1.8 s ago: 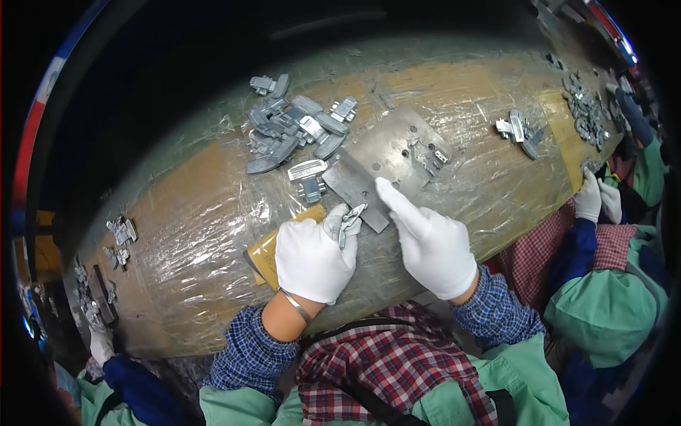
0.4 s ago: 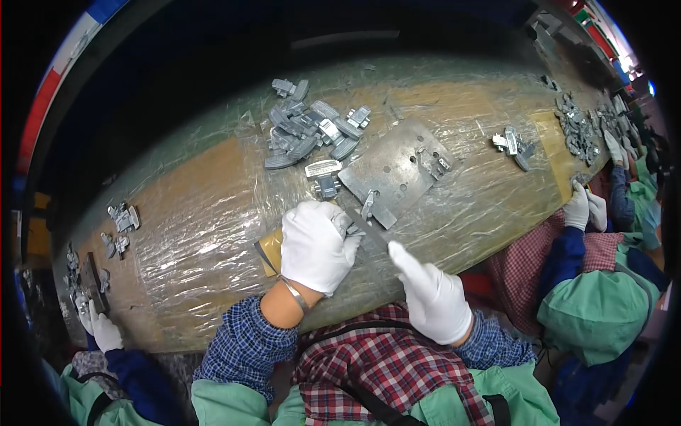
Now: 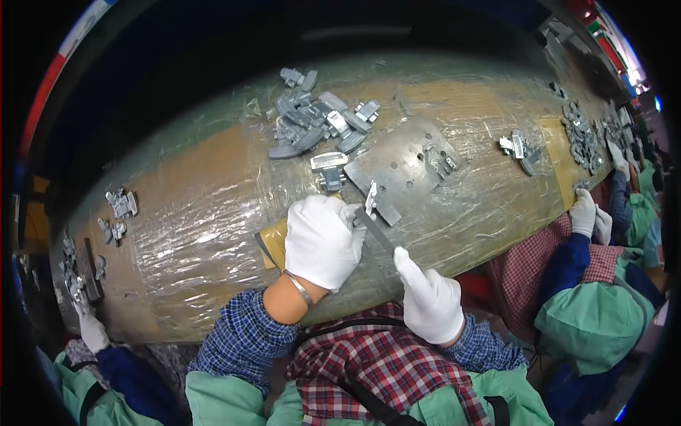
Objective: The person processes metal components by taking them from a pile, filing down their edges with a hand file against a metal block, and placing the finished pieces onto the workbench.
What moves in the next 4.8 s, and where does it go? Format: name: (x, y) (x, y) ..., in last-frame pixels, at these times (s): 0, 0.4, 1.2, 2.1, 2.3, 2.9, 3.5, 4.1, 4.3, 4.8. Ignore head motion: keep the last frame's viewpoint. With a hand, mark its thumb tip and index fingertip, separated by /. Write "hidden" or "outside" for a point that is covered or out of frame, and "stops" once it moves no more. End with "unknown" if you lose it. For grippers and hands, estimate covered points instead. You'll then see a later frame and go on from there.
flat metal hand file: (376, 231) (367, 239) (365, 232) (388, 225) (364, 201) (383, 225) (368, 175) (395, 200) (380, 179) (390, 165)
grey cast metal component: (364, 206) (360, 204) (360, 203) (369, 215) (369, 215) (368, 217) (363, 216) (365, 218) (369, 215) (132, 223)
left hand: (358, 221)/(350, 219) (355, 214)/(347, 218) (357, 215)/(345, 221) (369, 230)/(361, 223) (368, 233)/(362, 225) (367, 229)/(352, 226) (372, 229)/(362, 223) (371, 225)/(363, 219) (371, 228)/(362, 222) (248, 178)/(232, 155)
right hand: (409, 283)/(394, 247) (405, 285)/(384, 248) (408, 280)/(385, 243) (429, 272)/(407, 236) (418, 252)/(388, 213) (434, 269)/(403, 235) (423, 235)/(397, 193) (442, 252)/(416, 214) (424, 229)/(404, 193) (420, 216)/(412, 181)

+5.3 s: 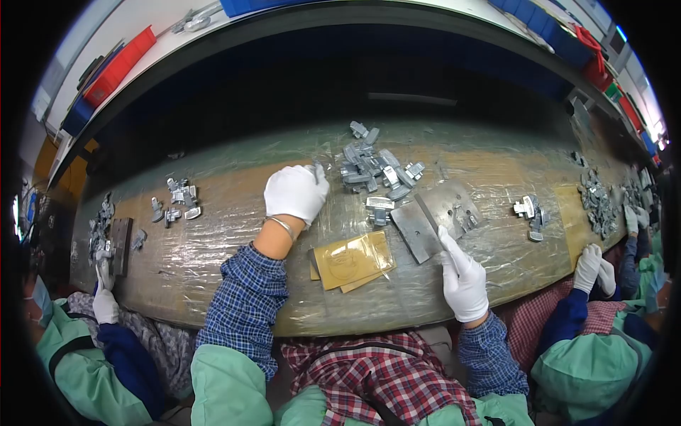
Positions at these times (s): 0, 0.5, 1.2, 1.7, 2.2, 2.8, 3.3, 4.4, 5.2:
flat metal hand file: (428, 213) (427, 214) (395, 261) (390, 248) (392, 221) (405, 255) (416, 249) (423, 206) (432, 222)
grey cast metal component: (320, 170) (393, 246) (398, 243) (398, 244) (396, 248) (398, 250) (398, 249) (412, 247) (401, 241)
left hand: (322, 176)/(305, 184) (385, 254)/(383, 246) (386, 256)/(382, 250) (387, 257)/(380, 248) (391, 259)/(383, 252) (389, 260)/(387, 253) (391, 259)/(389, 254) (387, 257)/(400, 238) (395, 251)/(385, 242)
right hand: (444, 255)/(442, 228) (441, 256)/(441, 229) (420, 310)/(406, 273) (414, 302)/(403, 266) (413, 277)/(408, 238) (444, 299)/(421, 265) (450, 295)/(428, 262) (423, 229)/(416, 227) (433, 267)/(434, 248)

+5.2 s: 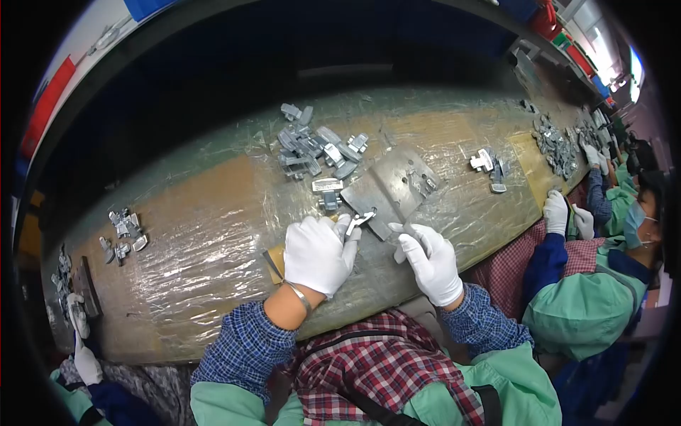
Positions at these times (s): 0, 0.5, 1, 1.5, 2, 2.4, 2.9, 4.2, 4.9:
flat metal hand file: (387, 195) (341, 222) (335, 208) (361, 216) (357, 212) (360, 213) (376, 227) (377, 186) (370, 191)
grey cast metal component: (358, 222) (351, 226) (349, 230) (358, 233) (356, 235) (354, 233) (352, 238) (132, 233) (132, 233)
grey cast metal component: (329, 192) (329, 192) (329, 192) (329, 192) (329, 192) (329, 192) (329, 192) (334, 200) (342, 221)
left hand: (353, 234)/(341, 225) (349, 238)/(343, 219) (352, 236)/(343, 223) (359, 237)/(348, 230) (356, 241)/(349, 233) (355, 237)/(347, 234) (357, 237)/(352, 222) (332, 200)/(322, 185) (349, 223)/(334, 218)
right hand: (398, 242)/(395, 221) (392, 267)/(364, 233) (380, 260)/(357, 222) (395, 268)/(381, 230) (394, 268)/(376, 229) (396, 266)/(378, 228) (411, 276)/(393, 239) (405, 227)/(395, 201) (394, 232)/(390, 203)

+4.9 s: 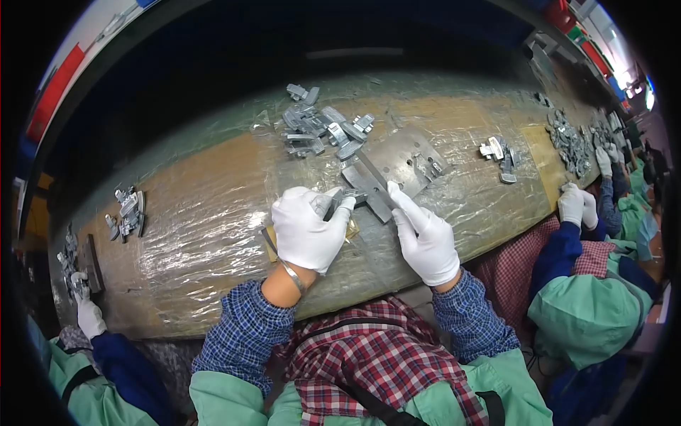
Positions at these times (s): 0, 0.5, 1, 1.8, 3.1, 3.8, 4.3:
flat metal hand file: (372, 170) (364, 204) (345, 207) (361, 191) (378, 207) (364, 171) (352, 148)
grey cast metal component: (343, 200) (355, 206) (356, 203) (363, 209) (361, 212) (363, 210) (344, 211)
left hand: (349, 202)/(334, 197) (358, 219)/(341, 215) (353, 216)/(344, 201) (362, 219)/(352, 211) (360, 215)/(354, 200) (360, 217)/(357, 200) (348, 236)/(337, 171)
right hand: (396, 214)/(392, 184) (401, 253)/(388, 220) (399, 257)/(369, 220) (400, 243)/(383, 205) (413, 263)/(397, 220) (402, 221)/(383, 184) (359, 196)/(355, 171)

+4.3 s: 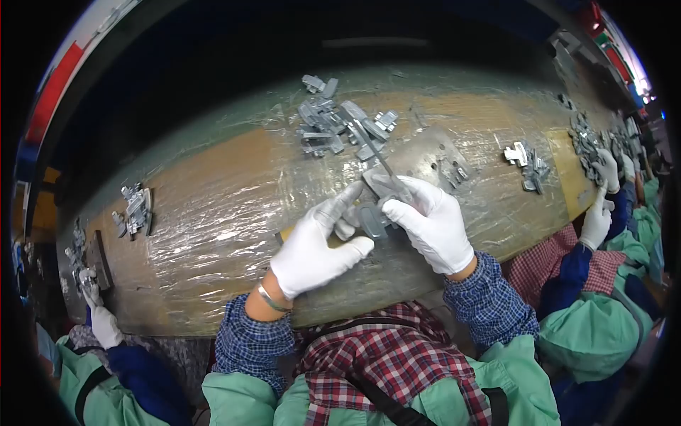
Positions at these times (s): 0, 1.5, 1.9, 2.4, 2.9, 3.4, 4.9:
flat metal hand file: (376, 152) (364, 208) (363, 196) (376, 215) (393, 220) (395, 212) (380, 166)
grey cast metal component: (364, 220) (374, 216) (377, 211) (376, 211) (377, 215) (370, 218) (371, 212)
left hand: (368, 246)/(358, 176) (369, 226)/(363, 219) (374, 225)/(365, 221) (371, 226)/(367, 219) (378, 225)/(365, 225) (373, 231)/(369, 225) (374, 223)/(366, 218)
right hand: (382, 207)/(377, 177) (406, 263)/(386, 226) (407, 260)/(389, 225) (410, 273)/(397, 235) (434, 268)/(415, 235) (436, 256)/(409, 226) (424, 214)/(404, 177)

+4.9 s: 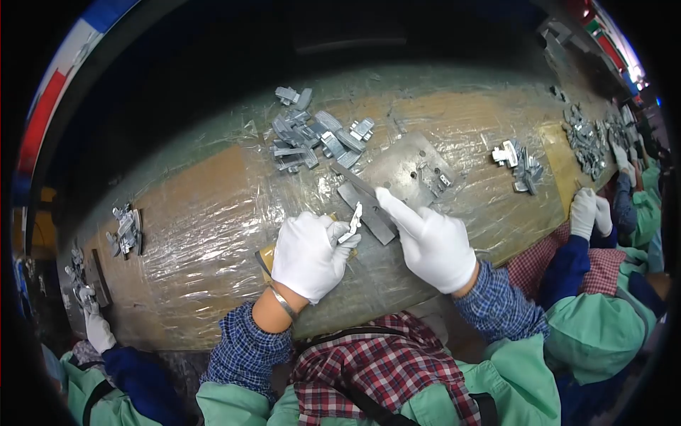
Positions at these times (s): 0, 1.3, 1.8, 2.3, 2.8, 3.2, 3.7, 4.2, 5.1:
flat metal hand file: (354, 180) (365, 191) (371, 179) (362, 242) (348, 234) (344, 225) (335, 208) (373, 229) (347, 212)
grey cast metal component: (352, 224) (146, 196) stops
grey cast metal component: (294, 158) (215, 173) (346, 225) (353, 223) stops
left hand: (352, 238)/(344, 233) (228, 172)/(223, 174) (348, 237)/(330, 237) (346, 241)/(333, 237) (343, 242)/(337, 236) (345, 240)/(336, 237) (349, 238)/(337, 236) (354, 239)/(345, 234) (349, 242)/(346, 235)
right hand: (404, 226)/(378, 190) (403, 229)/(390, 203) (404, 222)/(397, 196) (400, 287)/(380, 259) (388, 287)/(365, 256) (385, 278)/(362, 245) (379, 264)/(355, 229) (417, 273)/(392, 242) (409, 253)/(373, 223)

